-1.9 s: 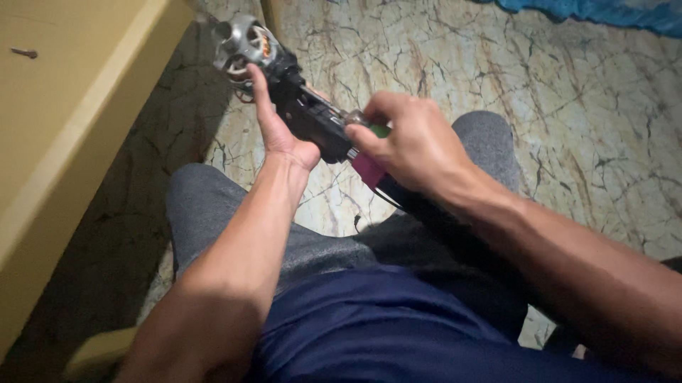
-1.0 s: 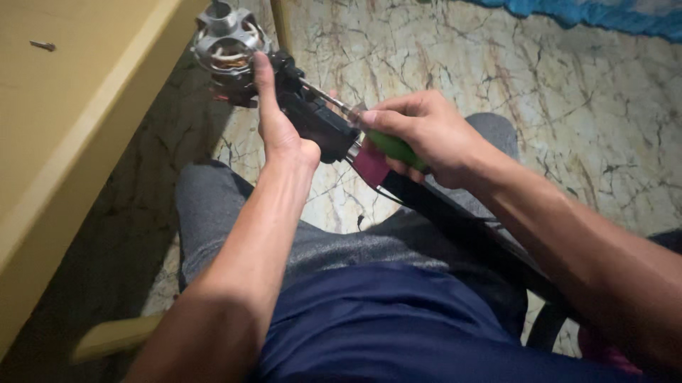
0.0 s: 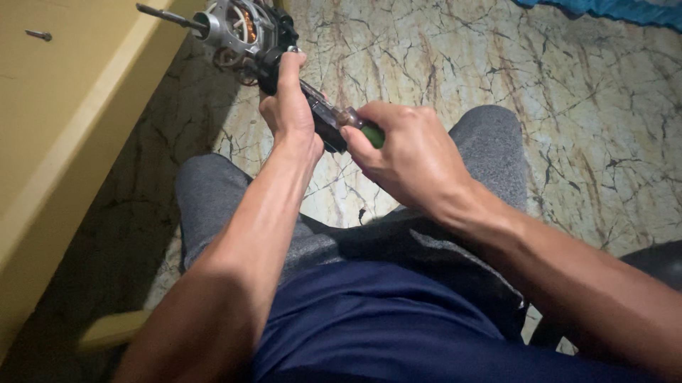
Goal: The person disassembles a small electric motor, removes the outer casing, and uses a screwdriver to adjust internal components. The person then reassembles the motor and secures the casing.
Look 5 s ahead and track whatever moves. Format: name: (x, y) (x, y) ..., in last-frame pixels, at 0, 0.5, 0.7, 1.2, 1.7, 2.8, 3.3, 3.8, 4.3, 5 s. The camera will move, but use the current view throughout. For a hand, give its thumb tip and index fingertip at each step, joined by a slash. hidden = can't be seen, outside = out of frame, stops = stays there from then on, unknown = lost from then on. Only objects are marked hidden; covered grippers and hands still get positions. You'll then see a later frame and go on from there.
fan motor on black stand pole: (271, 62) (259, 96) (256, 96) (251, 109) (256, 111) (253, 110) (250, 109) (249, 112) (243, 114) (240, 116)
green-handled screwdriver: (353, 120) (347, 137) (342, 138) (343, 150) (340, 145) (332, 140) (329, 142) (328, 145) (318, 148) (316, 151)
left hand: (296, 55)/(300, 70) (289, 84)/(297, 97) (283, 82)/(292, 94) (276, 94)/(281, 115) (195, 79)/(251, 90) (221, 70)/(249, 78) (217, 74)/(246, 81) (216, 75)/(244, 84) (203, 80)/(236, 88) (202, 84)/(233, 93)
right hand: (348, 129)/(356, 125) (341, 144)/(348, 150) (336, 144)/(343, 149) (334, 154)/(344, 160) (335, 148)/(342, 158) (322, 148)/(332, 145) (322, 151)/(333, 153) (333, 139)/(329, 156) (315, 149)/(318, 162) (315, 158)/(325, 163)

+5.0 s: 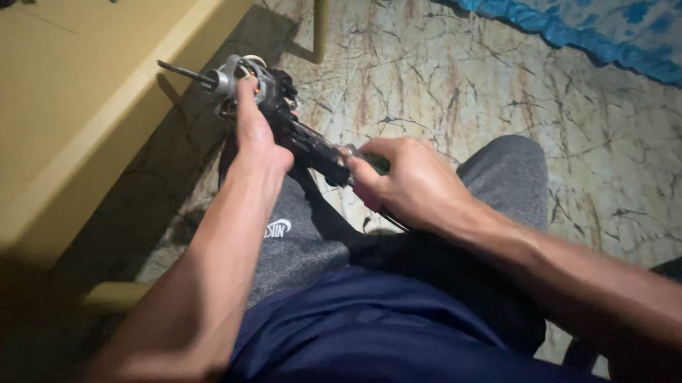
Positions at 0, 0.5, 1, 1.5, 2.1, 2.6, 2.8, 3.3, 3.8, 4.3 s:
green-handled screwdriver: (353, 156) (351, 165) (343, 171) (345, 161) (340, 171) (350, 160) (350, 163) (353, 160) (357, 162) (352, 165)
left hand: (247, 75)/(274, 89) (249, 78)/(272, 91) (219, 83)/(262, 93) (228, 84)/(263, 94) (229, 85)/(265, 93) (232, 85)/(269, 98) stops
right hand: (352, 163)/(358, 169) (353, 153)/(346, 177) (339, 158)/(345, 190) (337, 170)/(350, 173) (343, 166)/(349, 183) (345, 170)/(362, 168) (361, 158)/(350, 175) (348, 182)/(354, 153) (360, 186)/(371, 160) (361, 164)/(360, 165)

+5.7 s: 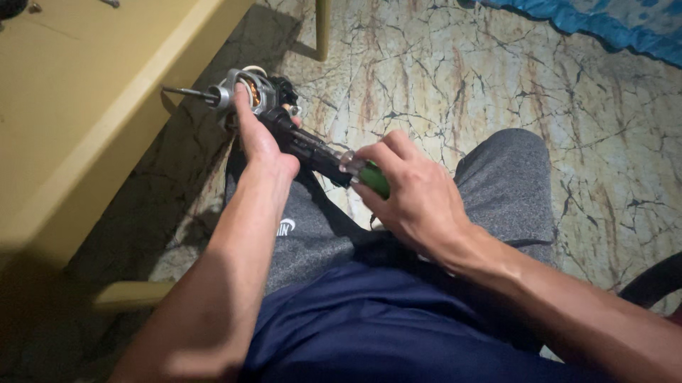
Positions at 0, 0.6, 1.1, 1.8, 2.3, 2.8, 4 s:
fan motor on black stand pole: (273, 117) (286, 120) (288, 123) (301, 127) (307, 167) (306, 171) (308, 190)
green-handled screwdriver: (357, 167) (358, 161) (360, 156) (370, 165) (365, 184) (365, 186) (357, 198)
left hand: (234, 86)/(275, 100) (254, 84)/(284, 94) (255, 88)/(287, 99) (273, 91)/(307, 103) (285, 140)/(311, 150) (281, 148)/(318, 163) (281, 176)/(313, 181)
right hand: (357, 186)/(361, 161) (356, 174)/(361, 173) (363, 167)/(365, 159) (379, 169)/(372, 176) (360, 183)/(370, 202) (364, 190)/(377, 200) (360, 205)/(369, 200)

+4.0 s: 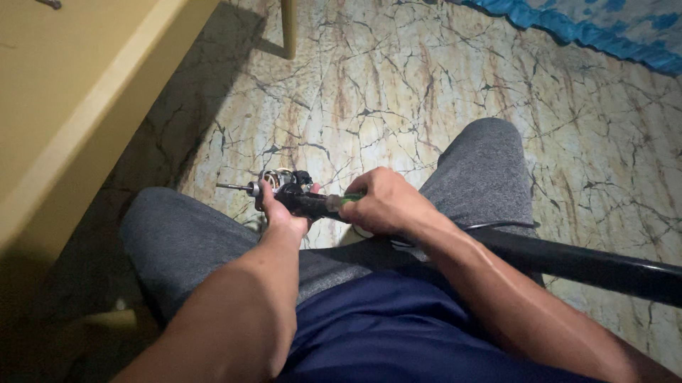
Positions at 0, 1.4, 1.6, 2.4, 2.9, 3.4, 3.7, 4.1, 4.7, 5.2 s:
fan motor on black stand pole: (288, 195) (271, 154) (265, 131) (258, 122) (256, 126) (252, 124) stops
green-handled screwdriver: (339, 202) (341, 176) (348, 161) (323, 177) (329, 173) (325, 178) stops
left hand: (259, 182)/(293, 184) (238, 135)/(277, 135) (229, 109)/(272, 112) (214, 101)/(264, 104) (213, 104)/(261, 108) (210, 101)/(259, 104) (207, 102)/(260, 104) (206, 101)/(263, 107) (205, 102)/(261, 109) (206, 104)/(256, 109)
right hand: (343, 209)/(351, 203) (356, 176)/(351, 181) (367, 153)/(355, 168) (333, 177)/(325, 184) (329, 192)/(333, 164) (337, 172)/(321, 183) (328, 196)/(333, 184) (323, 179)/(321, 197) (346, 174)/(336, 190) (324, 192)/(326, 179)

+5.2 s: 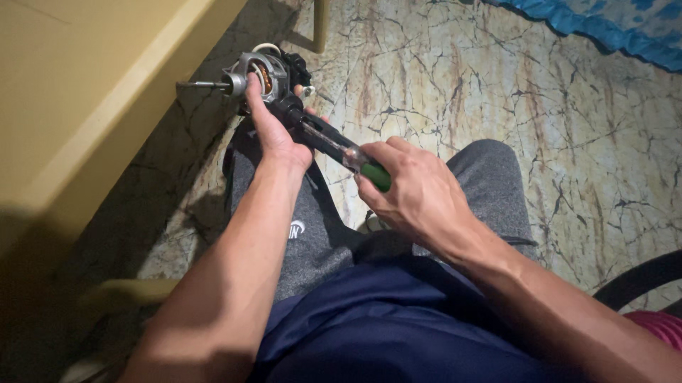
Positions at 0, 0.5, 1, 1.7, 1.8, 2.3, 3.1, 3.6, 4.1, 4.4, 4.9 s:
green-handled screwdriver: (359, 163) (359, 158) (355, 160) (353, 161) (356, 156) (355, 160) (355, 154) (358, 155) (343, 161) (344, 157) (351, 156)
left hand: (247, 77)/(294, 87) (246, 79)/(296, 90) (245, 78)/(295, 89) (245, 75)/(297, 90) (246, 75)/(296, 90) (246, 76)/(295, 90) (265, 78)/(292, 87) (283, 88)/(299, 87) (271, 91)/(290, 87) (274, 90)/(288, 90) (280, 87)/(296, 89)
right hand: (359, 176)/(360, 163) (374, 149)/(355, 162) (365, 169)/(363, 159) (360, 167)/(363, 168) (369, 150)/(359, 163) (367, 156)/(358, 171) (369, 144)/(360, 155) (364, 150)/(357, 166) (340, 158)/(346, 173) (340, 163)/(354, 160) (357, 153)/(349, 169)

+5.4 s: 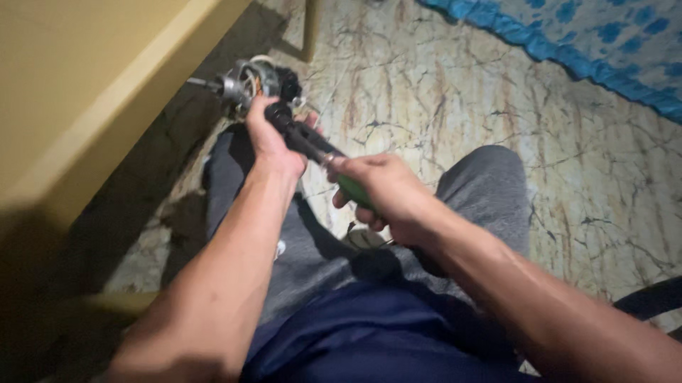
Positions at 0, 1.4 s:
left hand: (270, 96)/(290, 103) (273, 105)/(292, 117)
right hand: (339, 163)/(331, 182) (330, 174)/(342, 182)

